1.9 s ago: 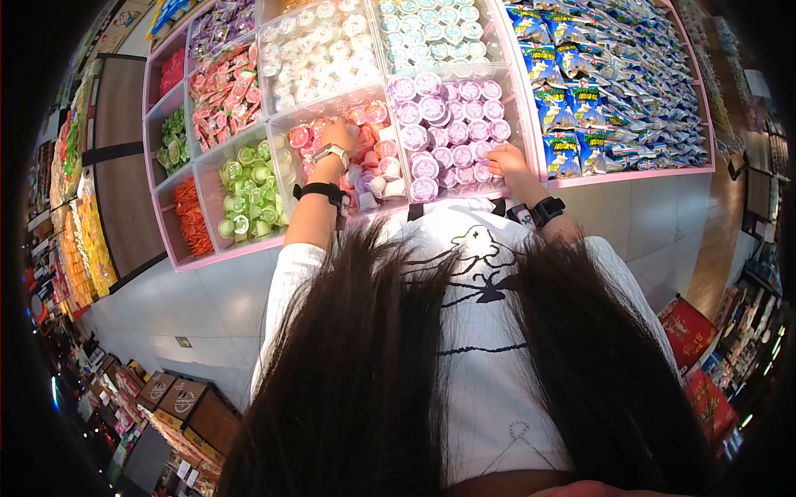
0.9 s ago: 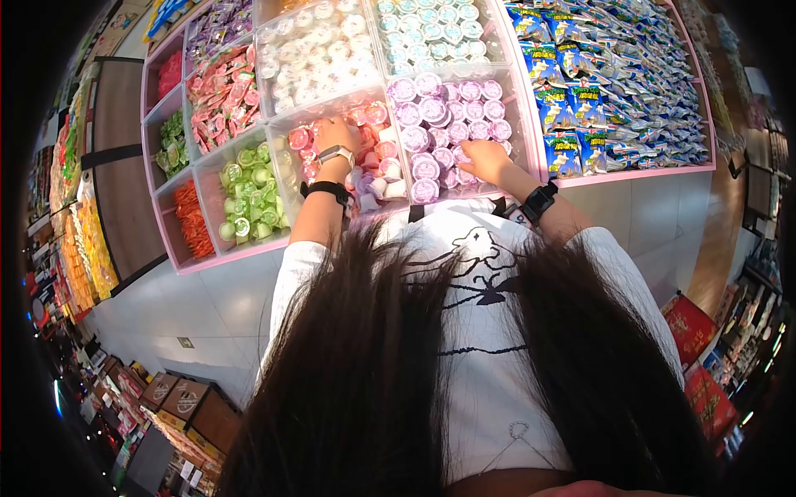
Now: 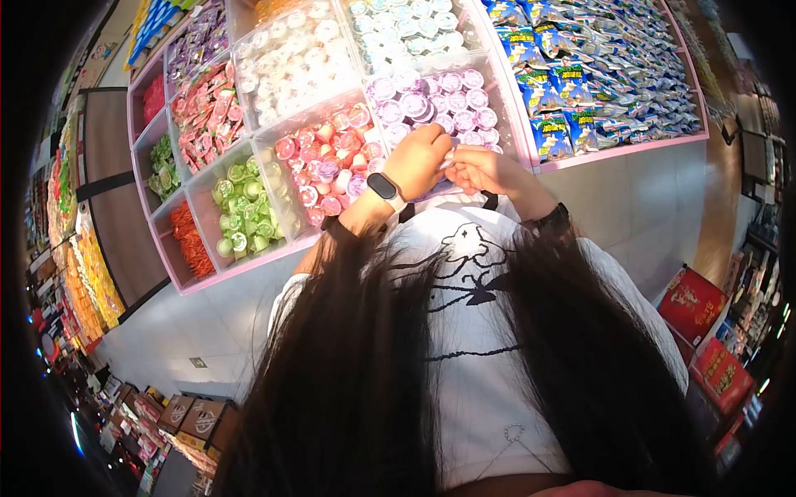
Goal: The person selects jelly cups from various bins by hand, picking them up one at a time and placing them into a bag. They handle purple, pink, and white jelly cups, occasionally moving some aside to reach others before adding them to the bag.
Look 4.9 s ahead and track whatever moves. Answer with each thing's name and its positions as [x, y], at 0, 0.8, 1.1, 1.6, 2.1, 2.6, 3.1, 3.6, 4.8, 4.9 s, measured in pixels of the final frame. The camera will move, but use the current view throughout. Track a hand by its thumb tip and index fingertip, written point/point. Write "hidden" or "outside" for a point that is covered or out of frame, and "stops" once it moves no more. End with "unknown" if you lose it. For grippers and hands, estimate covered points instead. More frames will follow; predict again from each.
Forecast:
purple jelly cup: [448, 159] [488, 153] [487, 155] [486, 155] [486, 154] [494, 154] [474, 163] hidden hidden hidden
purple jelly cup: [323, 170] [323, 170] [323, 170] [323, 170] [323, 170] [323, 170] [328, 168] [417, 167] [442, 173] [441, 173]
left hand: [445, 163]/[446, 148] [441, 177]/[442, 157] [440, 178]/[436, 162] [454, 170]/[470, 143] [453, 170]/[463, 140] [437, 146]/[445, 123] [334, 178]/[319, 159] [415, 181]/[417, 142] [358, 181]/[353, 172] [353, 182]/[346, 172]
right hand: [453, 154]/[450, 162] [497, 143]/[489, 140] [495, 141]/[489, 140] [494, 142]/[488, 143] [489, 140]/[484, 142] [494, 139]/[489, 141] [491, 143]/[478, 150] [432, 166]/[424, 155] [447, 171]/[457, 167] [448, 172]/[458, 168]

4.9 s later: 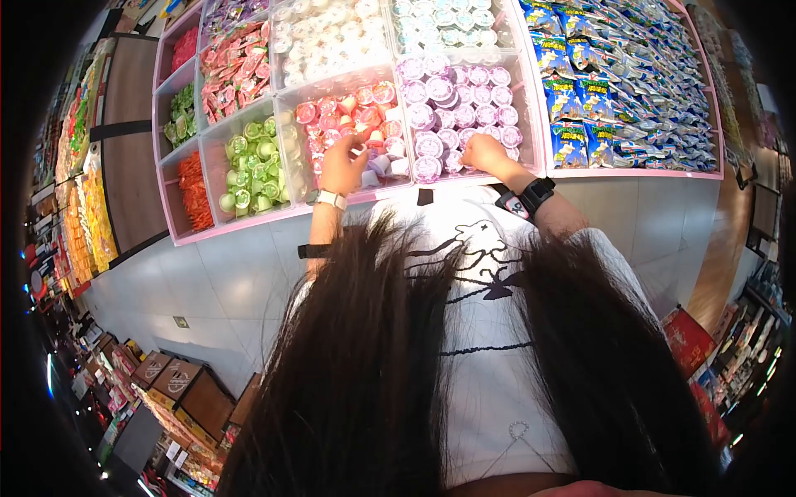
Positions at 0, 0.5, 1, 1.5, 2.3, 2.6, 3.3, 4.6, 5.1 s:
purple jelly cup: hidden hidden [353, 153] [450, 148] [475, 159] stops
purple jelly cup: hidden hidden hidden hidden hidden hidden [360, 153] [473, 140] [498, 158]
left hand: [368, 153]/[363, 142] [362, 158]/[363, 148] [338, 159]/[335, 152] [430, 153]/[429, 151] [370, 171]/[367, 154] [375, 177]/[367, 153] [379, 176]/[365, 161] [422, 125]/[422, 120] [375, 138]/[373, 133]
right hand: [462, 161]/[473, 159] [464, 159]/[467, 160] [464, 159]/[467, 159] [452, 156]/[443, 136] [485, 158]/[487, 158] [481, 158]/[487, 160] [488, 151]/[473, 130] [483, 134]/[486, 135] [509, 151]/[512, 151]

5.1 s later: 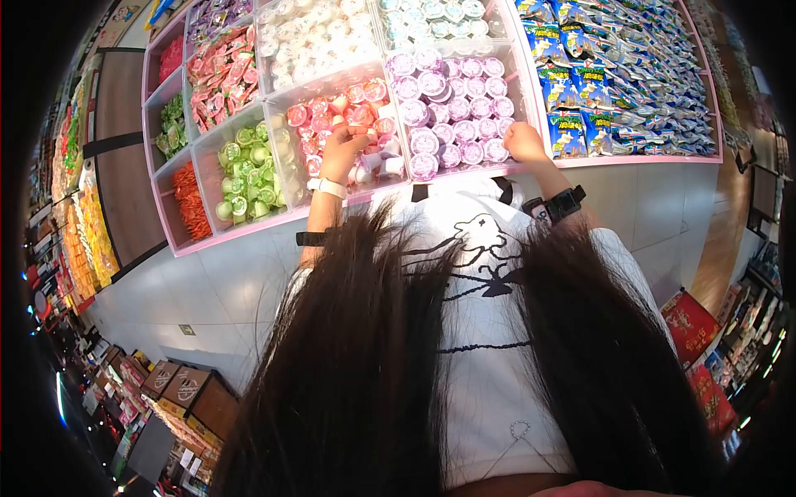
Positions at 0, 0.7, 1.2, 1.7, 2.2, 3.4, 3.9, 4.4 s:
purple jelly cup: hidden hidden hidden [381, 149] [471, 154] [508, 147] [507, 147] hidden
left hand: [368, 137]/[366, 132] [360, 147]/[350, 147] [371, 165]/[367, 154] [368, 159]/[359, 163] [465, 153]/[462, 150] [429, 144]/[423, 143] [359, 141]/[355, 134] [403, 173]/[398, 156]
right hand: [506, 143]/[509, 143] [493, 149]/[506, 142] [492, 138]/[504, 140] [475, 137]/[471, 119] [480, 152]/[475, 143] [508, 136]/[508, 136] [509, 138]/[507, 138] [471, 147]/[474, 143]

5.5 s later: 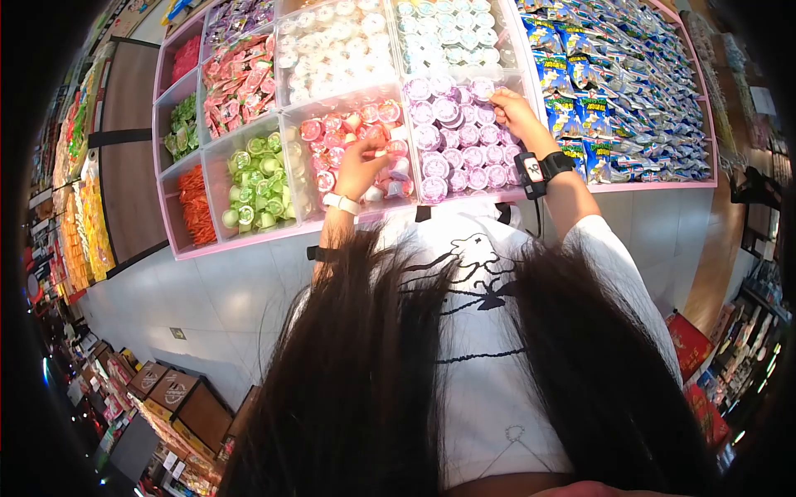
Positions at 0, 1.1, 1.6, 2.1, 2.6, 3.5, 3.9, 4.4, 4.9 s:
purple jelly cup: hidden hidden hidden [446, 147] [491, 90] stops
pink jelly cup: hidden hidden hidden hidden hidden hidden hidden [426, 138] [389, 143]
left hand: [392, 157]/[385, 146] [375, 181]/[363, 171] [390, 172]/[388, 169] [430, 161]/[423, 162] [400, 159]/[396, 159] [402, 143]/[396, 136] [398, 146]/[385, 139] [434, 151]/[420, 118] [395, 152]/[388, 134]
right hand: [488, 96]/[490, 98] [481, 93]/[485, 102] [454, 144]/[455, 144] [447, 148]/[436, 136] [489, 90]/[492, 87] [487, 95]/[493, 88] [494, 94]/[504, 91] [436, 142]/[427, 129] [494, 130]/[490, 130]

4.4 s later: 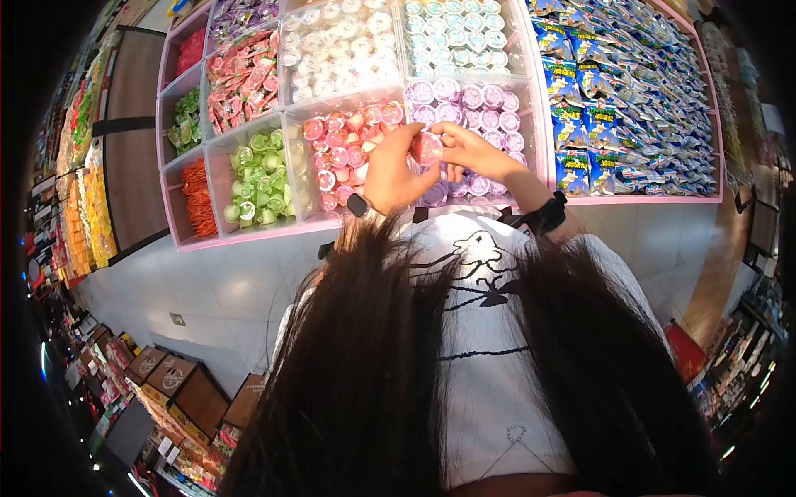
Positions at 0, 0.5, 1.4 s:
pink jelly cup: [427, 148] [391, 145] hidden
left hand: [433, 161]/[421, 127] [397, 154]/[391, 136] [403, 146]/[393, 122]
right hand: [436, 152]/[428, 137] [497, 139]/[493, 139] [469, 144]/[464, 141]

